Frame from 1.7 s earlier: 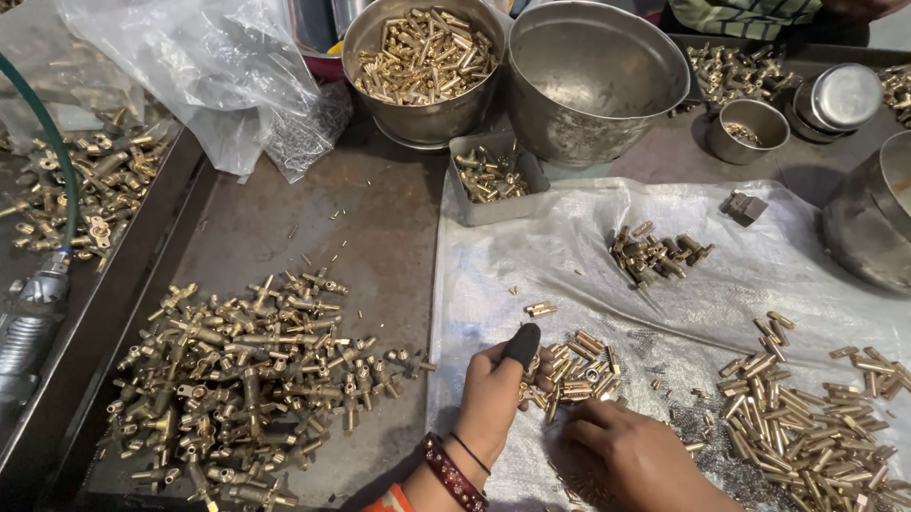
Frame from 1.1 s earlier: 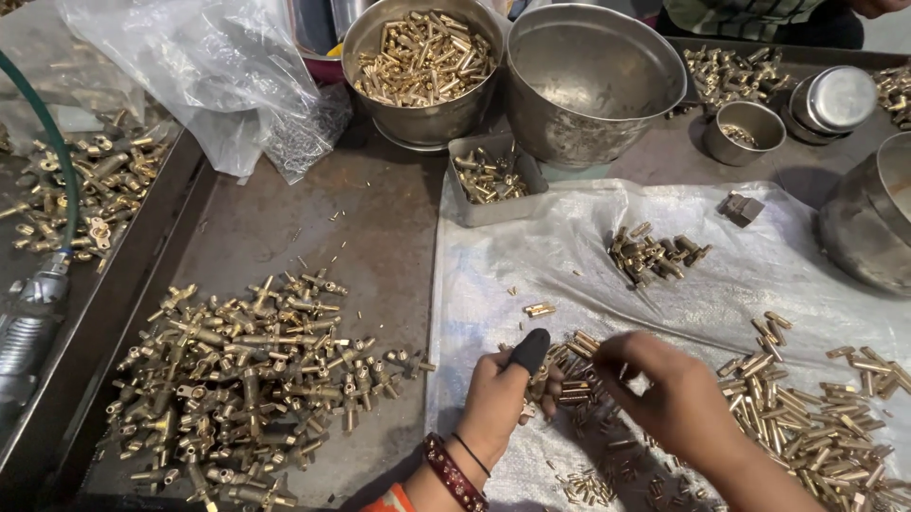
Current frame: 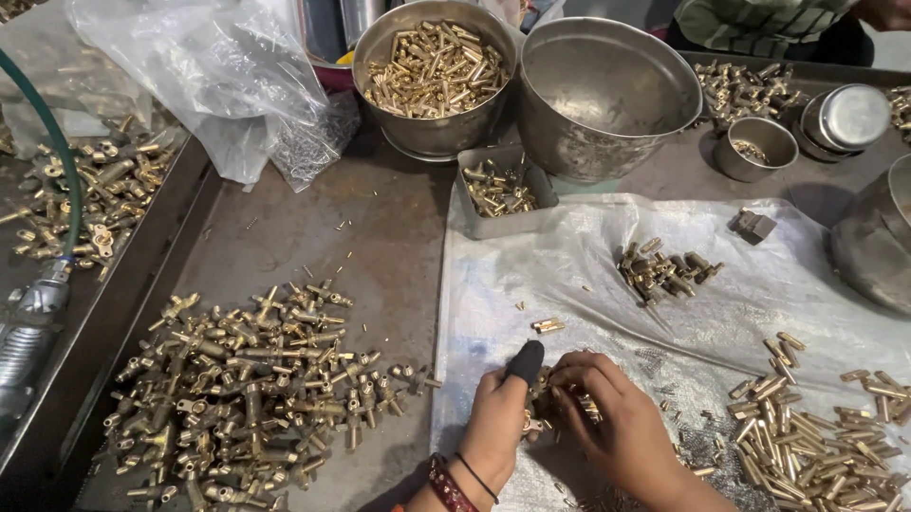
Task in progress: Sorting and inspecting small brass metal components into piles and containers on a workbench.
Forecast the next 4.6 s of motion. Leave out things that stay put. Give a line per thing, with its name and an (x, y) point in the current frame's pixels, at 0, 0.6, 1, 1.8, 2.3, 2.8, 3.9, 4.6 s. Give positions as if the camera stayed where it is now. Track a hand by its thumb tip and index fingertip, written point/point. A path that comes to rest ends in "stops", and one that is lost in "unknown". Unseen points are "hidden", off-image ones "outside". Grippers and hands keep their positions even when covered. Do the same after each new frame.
small bunch of dark brass valve bodies: (663, 272) (663, 272) (663, 272) (663, 272) (663, 272) (663, 272) (649, 311) (707, 355)
left hand: (528, 354)/(536, 382) (532, 356)/(546, 371) (537, 359)/(548, 370) (537, 353)/(541, 375) (540, 358)/(543, 376) (542, 359)/(547, 383) (422, 372)/(428, 351) (590, 438)/(581, 356)
right hand: (560, 405)/(563, 379) (556, 401)/(559, 384) (560, 401)/(562, 382) (576, 397)/(578, 386) (575, 402)/(562, 372) (570, 405)/(566, 382) (625, 324)/(642, 294) (654, 377)/(648, 344)

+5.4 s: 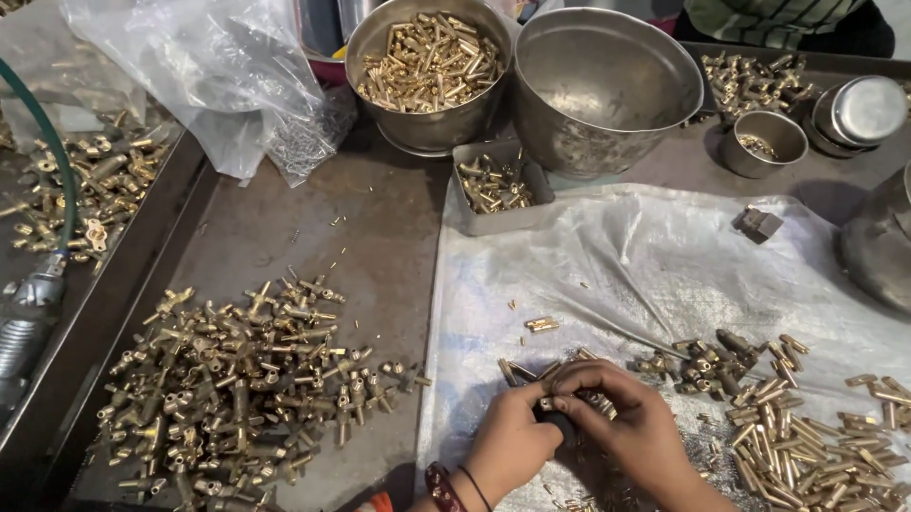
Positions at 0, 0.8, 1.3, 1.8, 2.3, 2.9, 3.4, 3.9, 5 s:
brass valve body: (549, 405) (561, 411) (548, 399) (575, 419) (579, 442) (510, 380) (526, 394) (534, 410) hidden
brass valve stem: (541, 324) (542, 343) (573, 398) (586, 411) hidden hidden hidden hidden hidden
left hand: (555, 425)/(569, 400) (560, 436)/(568, 405) (552, 424)/(551, 382) (569, 448)/(579, 430) (570, 413)/(578, 410) (495, 340)/(525, 368) (509, 367)/(532, 380) (526, 375)/(542, 390) (551, 396)/(547, 352)
right hand: (564, 407)/(563, 392) (550, 355)/(550, 337) (591, 405)/(584, 386) (600, 401)/(595, 399) (582, 428)/(583, 403) (532, 350)/(528, 337) (542, 396)/(540, 375) (542, 410)/(545, 393) (677, 350)/(679, 330)

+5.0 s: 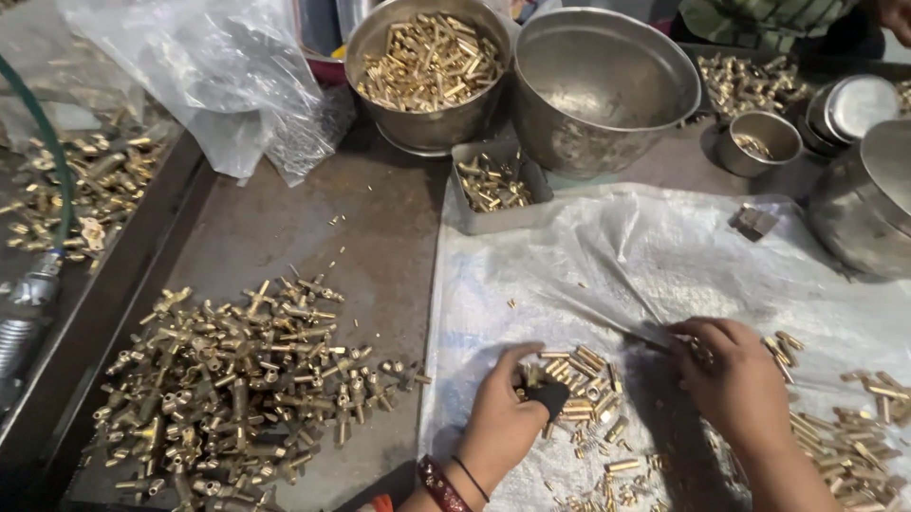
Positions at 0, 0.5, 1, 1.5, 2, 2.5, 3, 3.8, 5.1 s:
brass valve body: (531, 378) (547, 394) (556, 410) (562, 413) (572, 423) (553, 400) (563, 409) (565, 416) (536, 406)
left hand: (552, 394)/(547, 350) (567, 416)/(556, 391) (562, 428)/(576, 404) (569, 432)/(575, 412) (564, 450)/(575, 419) (562, 423)/(570, 403) (566, 439)/(575, 425) (567, 444)/(576, 436) (537, 357)/(558, 404)
right hand: (676, 348)/(677, 328) (629, 356)/(627, 332) (579, 412)/(579, 392) (584, 420)/(583, 402) (565, 372)/(566, 348) (598, 390)/(594, 384) (577, 401)/(597, 395) (584, 417)/(574, 405) (611, 438)/(608, 418)

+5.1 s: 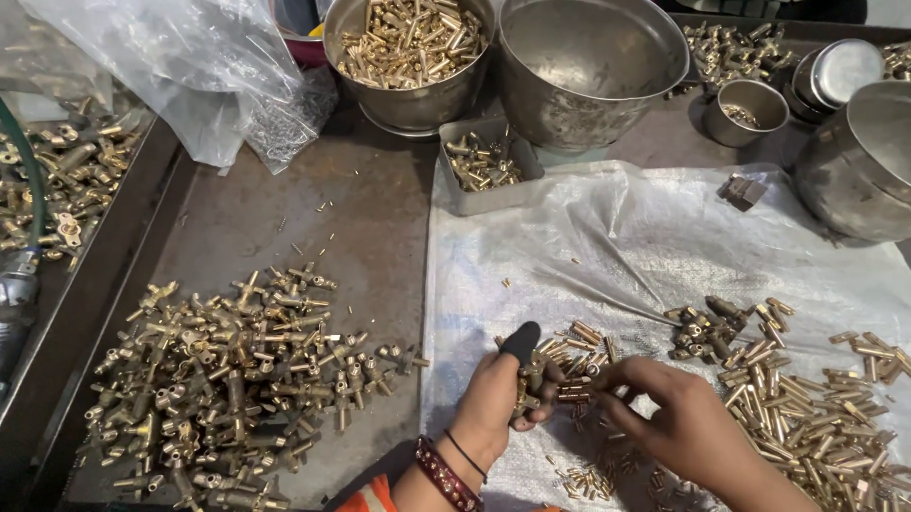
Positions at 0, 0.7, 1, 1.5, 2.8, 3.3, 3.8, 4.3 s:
brass valve body: (531, 381) (540, 400) (538, 378) (552, 384) hidden hidden hidden hidden
brass valve body: hidden hidden hidden hidden (524, 357) (555, 370) (550, 363) (546, 361)
left hand: (530, 332)/(553, 378) (538, 372)/(559, 379) (530, 357)/(555, 369) (565, 382)/(577, 364) (535, 369)/(548, 343) (553, 391)/(558, 356) (556, 387)/(558, 362) (561, 374)/(555, 354)
right hand: (605, 407)/(602, 389) (562, 397)/(568, 379) (684, 317)/(703, 301) (632, 355)/(646, 343) (634, 314)/(632, 299) (587, 356)/(582, 334) (583, 353)/(573, 339) (594, 344)/(599, 327)

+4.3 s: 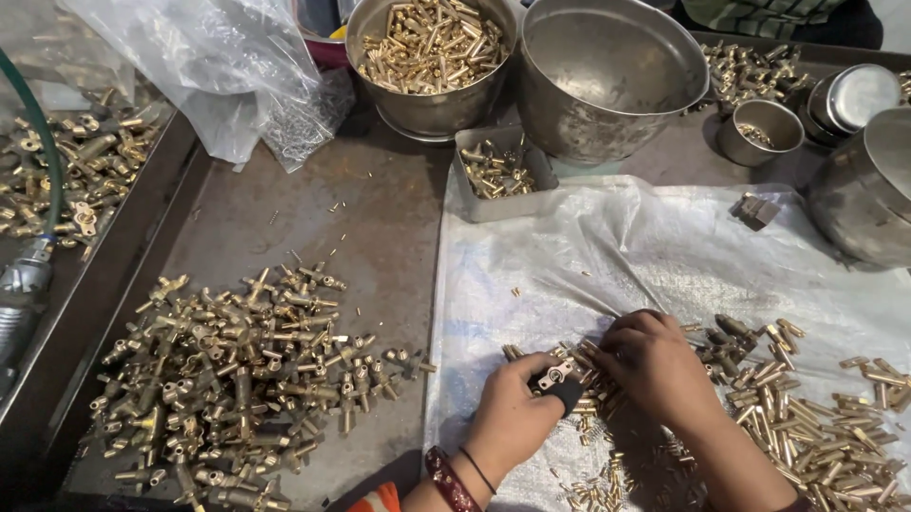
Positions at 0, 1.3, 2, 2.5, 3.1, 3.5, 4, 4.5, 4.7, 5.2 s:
brass valve body: (557, 374) (554, 374) (579, 400) (584, 427) (535, 392) (532, 400) (541, 410) (460, 353) hidden hidden
left hand: (572, 389)/(566, 368) (575, 386)/(579, 371) (577, 423)/(591, 400) (592, 405)/(599, 421) (542, 357)/(563, 364) (524, 350)/(547, 360) (540, 356)/(566, 371) (439, 315)/(474, 328) (292, 330)/(283, 315) (546, 429)/(542, 345)
right hand: (605, 359)/(610, 342) (595, 401)/(589, 370) (606, 390)/(599, 376) (605, 409)/(594, 388) (640, 453)/(630, 421) (571, 398)/(570, 376) (569, 402)/(573, 381) (694, 395)/(695, 363) (699, 383)/(705, 357) (619, 403)/(619, 366)

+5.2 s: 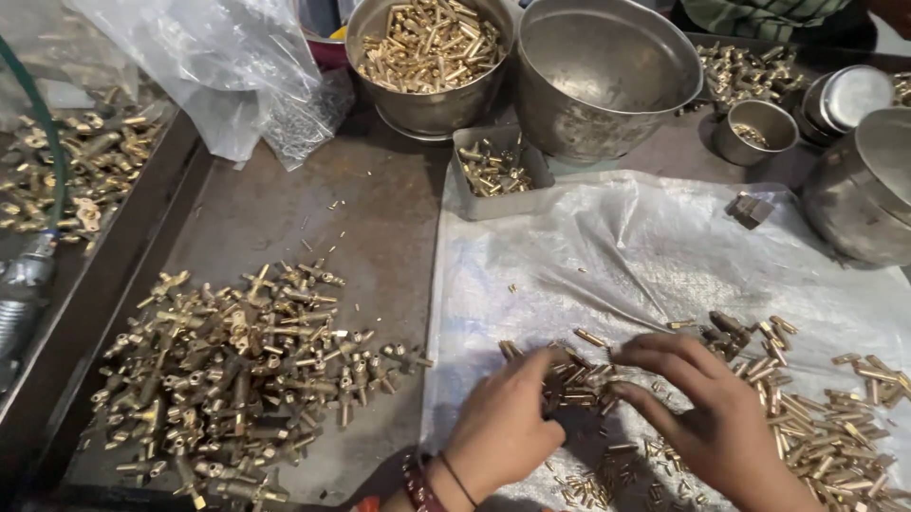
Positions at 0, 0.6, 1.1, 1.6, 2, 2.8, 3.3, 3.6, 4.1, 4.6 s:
brass valve body: (559, 375) (546, 376) (546, 380) (554, 381) (557, 386) (557, 384) (551, 381) (562, 395) (573, 405) (540, 391)
brass valve stem: hidden hidden hidden hidden hidden hidden (577, 373) (577, 386) (582, 396) hidden
left hand: (549, 422)/(545, 340) (559, 393)/(553, 362) (561, 395)/(552, 368) (556, 406)/(556, 379) (553, 414)/(558, 375) (560, 412)/(584, 385) (552, 412)/(566, 378) (555, 423)/(573, 391) (567, 431)/(593, 413) (545, 353)/(563, 391)
right hand: (621, 398)/(621, 361) (631, 364)/(633, 349) (626, 375)/(631, 351) (600, 360)/(600, 341) (590, 376)/(581, 359) (620, 334)/(622, 317) (596, 381)/(584, 366) (597, 381)/(587, 375) (591, 391)/(578, 384) (597, 454)/(587, 431)

